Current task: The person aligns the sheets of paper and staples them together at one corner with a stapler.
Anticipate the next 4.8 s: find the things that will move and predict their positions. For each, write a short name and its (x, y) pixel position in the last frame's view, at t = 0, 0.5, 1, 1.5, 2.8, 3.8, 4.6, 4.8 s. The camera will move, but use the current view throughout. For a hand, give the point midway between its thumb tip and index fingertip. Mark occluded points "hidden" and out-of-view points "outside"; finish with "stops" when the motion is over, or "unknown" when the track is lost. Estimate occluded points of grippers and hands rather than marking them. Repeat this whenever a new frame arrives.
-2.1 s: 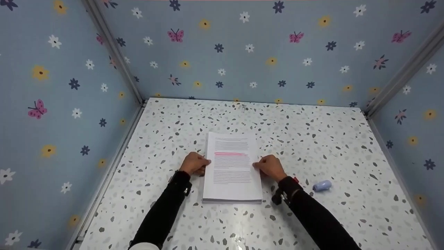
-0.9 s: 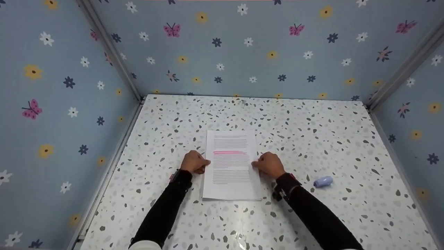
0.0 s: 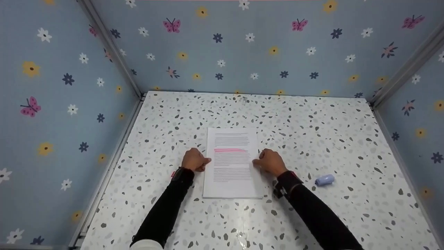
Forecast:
stack of printed paper with pink highlight: (232, 162) (233, 162) (233, 162) (233, 162) (252, 158) (257, 164) stops
small light blue stapler: (325, 180) (325, 180) (325, 180) (325, 180) (325, 180) (325, 180) (318, 171) (306, 159)
left hand: (203, 159) (192, 143) (197, 142) (197, 143) (225, 143) (230, 149) stops
right hand: (253, 158) (261, 146) (256, 144) (253, 145) (267, 146) (313, 140) (309, 168) (298, 157)

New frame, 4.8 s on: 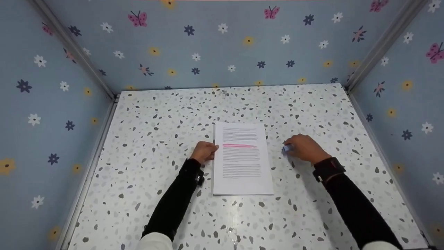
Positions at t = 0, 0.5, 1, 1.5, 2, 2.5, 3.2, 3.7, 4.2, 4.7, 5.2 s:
small light blue stapler: (288, 148) (278, 139) (280, 140) (279, 136) (278, 139) (269, 139) (267, 142) (265, 142) (265, 127) stops
right hand: (281, 147) (272, 137) (280, 123) (276, 130) (273, 136) (262, 136) (260, 140) (259, 139) (260, 124) (257, 123) (255, 124)

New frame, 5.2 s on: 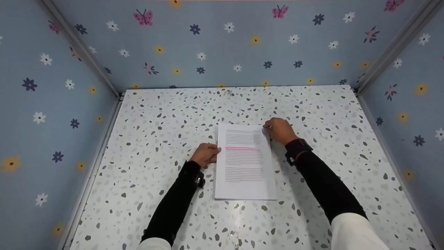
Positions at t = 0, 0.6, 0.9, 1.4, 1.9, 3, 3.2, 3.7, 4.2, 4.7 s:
stack of printed paper with pink highlight: (244, 161) (245, 161) (244, 161) (244, 161) (245, 160) (245, 160) (244, 159) (246, 150) stops
small light blue stapler: (266, 130) (264, 130) (264, 128) (262, 128) (267, 131) (310, 148) (311, 148) stops
left hand: (216, 144) (216, 145) (216, 146) (215, 146) (216, 145) (216, 144) (216, 143) (218, 135) (218, 141) (217, 143)
right hand: (260, 125) (260, 126) (260, 126) (258, 127) (261, 127) (302, 139) (288, 133) (265, 137) stops

